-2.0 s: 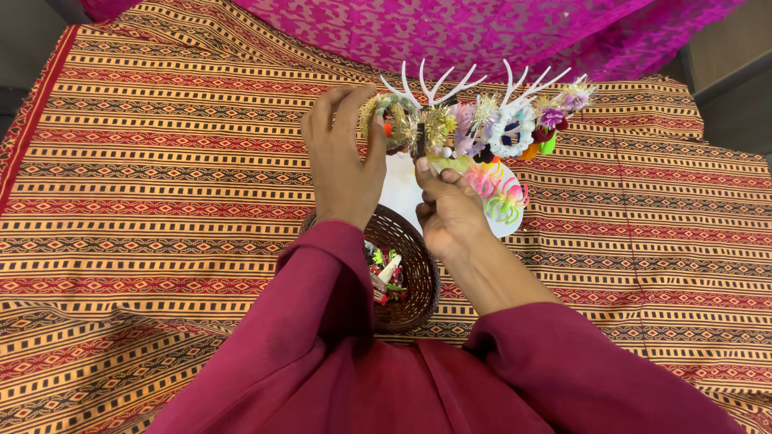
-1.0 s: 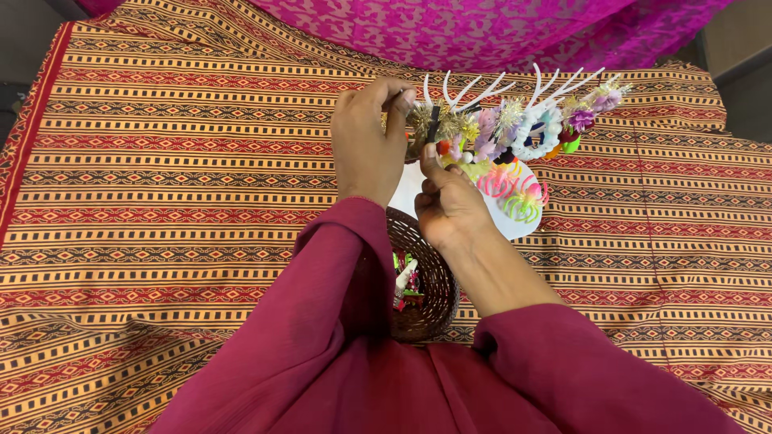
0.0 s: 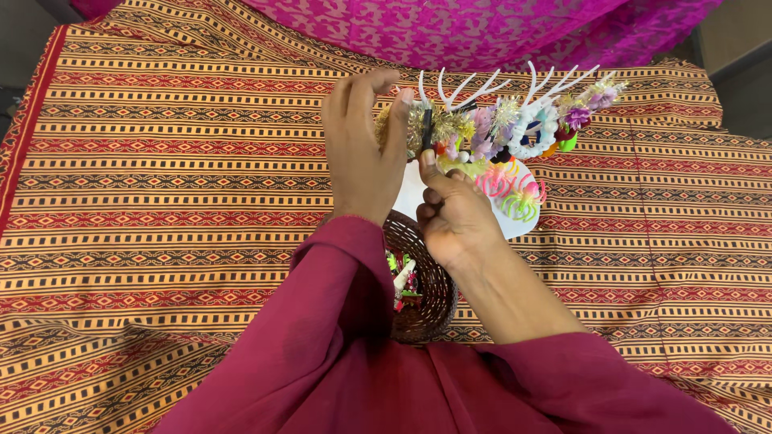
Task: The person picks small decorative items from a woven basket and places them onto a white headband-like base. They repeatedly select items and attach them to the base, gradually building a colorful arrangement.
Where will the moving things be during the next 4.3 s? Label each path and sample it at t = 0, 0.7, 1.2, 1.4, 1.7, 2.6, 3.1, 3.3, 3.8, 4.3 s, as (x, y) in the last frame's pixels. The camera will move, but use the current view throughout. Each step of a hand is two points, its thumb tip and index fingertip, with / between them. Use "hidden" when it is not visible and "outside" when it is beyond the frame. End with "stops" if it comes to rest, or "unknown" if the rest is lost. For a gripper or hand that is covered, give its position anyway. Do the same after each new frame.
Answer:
gold tinsel flower clip with red center: (427, 127) (445, 156) (435, 163) (433, 151) (434, 124) (434, 122) (433, 122) (440, 120) (434, 121) (434, 124)
left hand: (407, 101)/(397, 86) (423, 154)/(426, 143) (424, 151)/(432, 143) (411, 124)/(416, 115) (404, 95)/(397, 73) (407, 97)/(403, 94) (410, 98)/(407, 89) (416, 123)/(411, 97) (415, 131)/(411, 86) (401, 112)/(412, 73)
right hand: (425, 157)/(451, 176) (443, 175)/(428, 167) (438, 185)/(423, 183) (439, 178)/(432, 169) (441, 154)/(442, 149) (422, 144)/(428, 145) (424, 143)/(427, 145) (429, 139)/(433, 143) (431, 141)/(432, 144) (427, 148)/(430, 148)

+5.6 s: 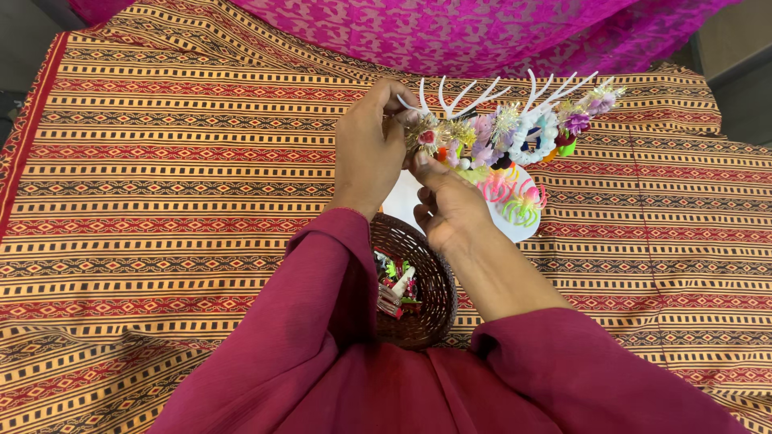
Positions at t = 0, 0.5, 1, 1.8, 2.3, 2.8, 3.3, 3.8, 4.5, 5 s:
gold tinsel flower clip with red center: (427, 136) (429, 134) (433, 134) (434, 138) (437, 135) (440, 130) (445, 139) stops
left hand: (396, 119)/(407, 104) (399, 124)/(411, 106) (401, 122)/(410, 109) (431, 117)/(415, 116) (431, 114)/(417, 115) (426, 117)/(423, 90) (408, 195)/(402, 164) (402, 296)/(389, 256) (395, 321)/(377, 267) (372, 284)/(362, 261)
right hand: (417, 159)/(417, 157) (421, 153)/(422, 150) (421, 157)/(423, 151) (425, 154)/(427, 156) (429, 150)/(433, 147) (433, 150)/(432, 149) (444, 220)/(439, 208) (433, 305)/(429, 280) (429, 317)/(420, 284) (425, 318)/(418, 290)

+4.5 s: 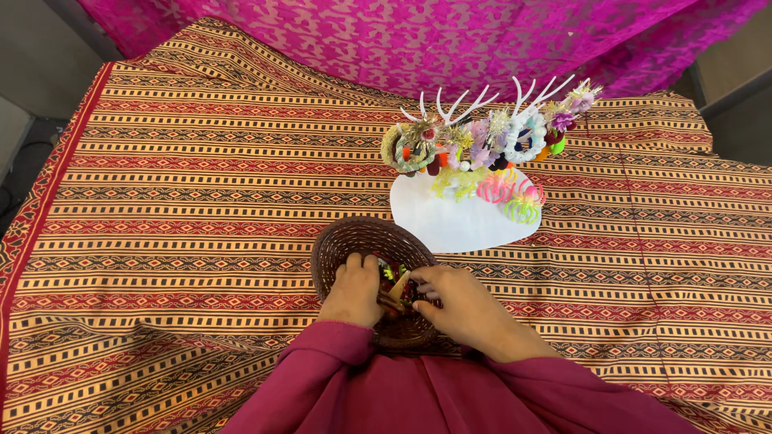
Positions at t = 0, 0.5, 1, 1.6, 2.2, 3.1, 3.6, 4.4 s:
blue and gold tinsel flower clip: hidden hidden hidden (424, 263) (429, 255) (411, 247) (429, 249) (436, 233)
left hand: (388, 315)/(373, 263) (367, 278)/(358, 255) (366, 252)/(363, 239) (409, 278)/(414, 258) (425, 273)/(420, 250) (423, 258)/(409, 236) (445, 262)/(427, 242) (435, 244)/(427, 232)
right hand: (419, 306)/(411, 277) (415, 307)/(410, 283) (414, 312)/(408, 290) (417, 265)/(414, 259) (430, 261)/(433, 241) (434, 257)/(431, 233) (446, 252)/(436, 237) (455, 244)/(447, 232)

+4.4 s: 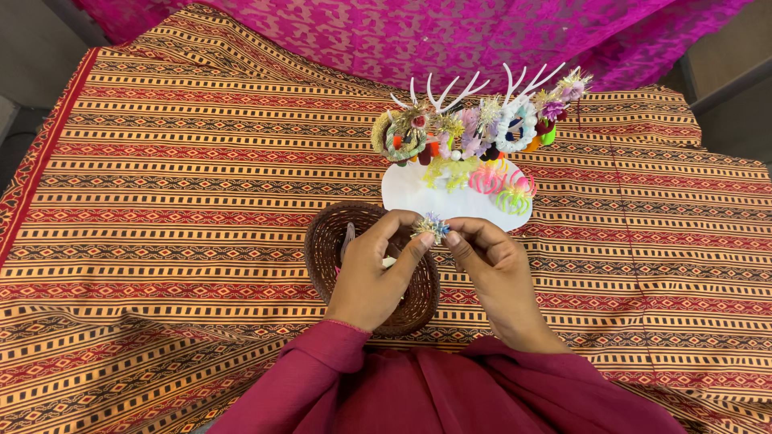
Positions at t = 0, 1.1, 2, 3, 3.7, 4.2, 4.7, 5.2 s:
blue and gold tinsel flower clip: (432, 228) (488, 156) (457, 119) (438, 108) (439, 113) (439, 109) (437, 101) (437, 101)
left hand: (430, 239)/(423, 227) (433, 151)/(438, 123) (421, 126)/(430, 65) (419, 126)/(430, 68) (421, 136)/(430, 71) (422, 139)/(431, 66) (415, 175)/(422, 125) (400, 288)/(388, 240)
right hand: (451, 239)/(443, 227) (498, 176)/(499, 172) (479, 125)/(483, 112) (468, 102)/(466, 92) (465, 96)/(464, 87) (465, 97)/(461, 85) (443, 167)/(443, 150) (416, 286)/(407, 255)

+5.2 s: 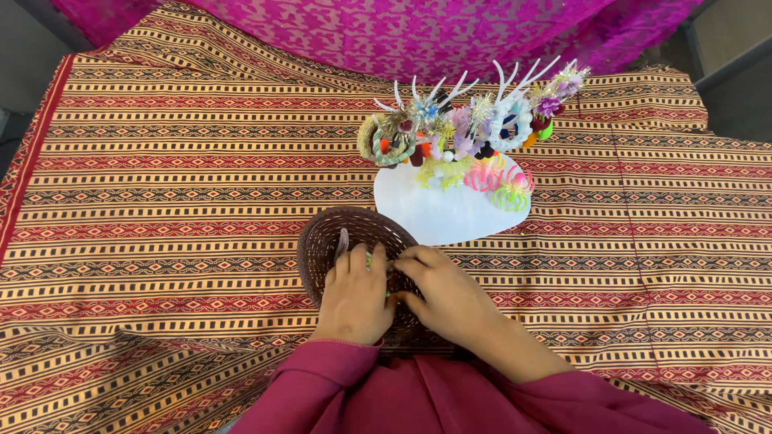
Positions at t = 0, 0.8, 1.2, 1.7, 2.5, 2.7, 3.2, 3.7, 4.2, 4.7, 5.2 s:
round magenta flower clip: hidden hidden hidden hidden (435, 284) (433, 286) (430, 281) (414, 266) (412, 269) (414, 273) (424, 264)
dark brown woven basket: (365, 275) (379, 283) (391, 280) stops
neon green and red spiky clip: hidden hidden hidden hidden (432, 263) (427, 265) (406, 308) stops
left hand: (391, 297)/(378, 249) (368, 296)/(389, 267) (382, 300)/(388, 255) (378, 284)/(392, 258) (340, 265)/(355, 230) (343, 260)/(351, 232) (373, 270)/(378, 250) (424, 279)/(419, 264) (411, 273)/(411, 261) (413, 275)/(414, 263) (419, 268)/(415, 247)
right hand: (407, 296)/(396, 264) (417, 303)/(407, 285) (401, 307)/(403, 260) (402, 298)/(405, 269) (445, 259)/(426, 259) (441, 260)/(427, 263) (441, 257)/(419, 264) (430, 262)/(417, 253) (438, 268)/(426, 258) (429, 275)/(419, 268) (441, 267)/(431, 257)

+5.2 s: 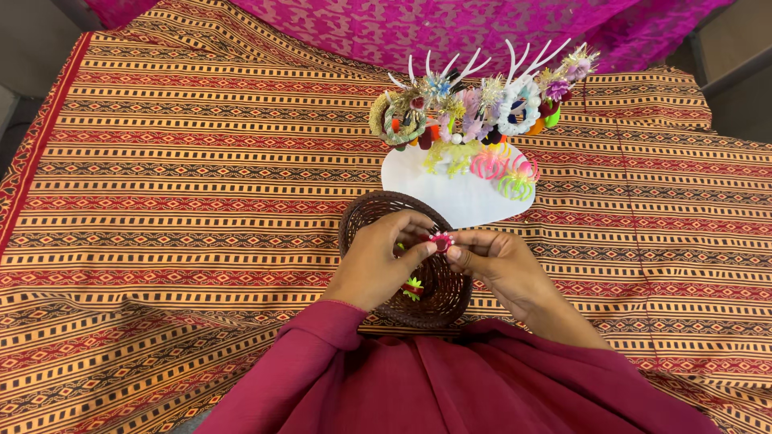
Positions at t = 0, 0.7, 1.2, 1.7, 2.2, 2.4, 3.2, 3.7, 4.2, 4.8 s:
round magenta flower clip: (442, 241) (532, 134) (542, 103) (549, 93) (547, 82) (545, 77) (544, 76) (534, 74) stops
left hand: (434, 248)/(430, 229) (432, 248)/(432, 238) (458, 170)/(476, 143) (507, 84)/(533, 27) (524, 97)/(541, 34) (522, 95)/(538, 35) (522, 98)/(539, 36) (500, 148)/(523, 97) (426, 249)/(423, 223) (401, 293)/(395, 247)
right hand: (454, 251)/(444, 241) (534, 145)/(530, 146) (542, 114)/(541, 112) (551, 106)/(544, 108) (544, 94)/(544, 94) (543, 85)/(541, 91) (541, 82)/(541, 88) (524, 134)/(524, 136) (450, 241)/(448, 235) (434, 286)/(432, 264)

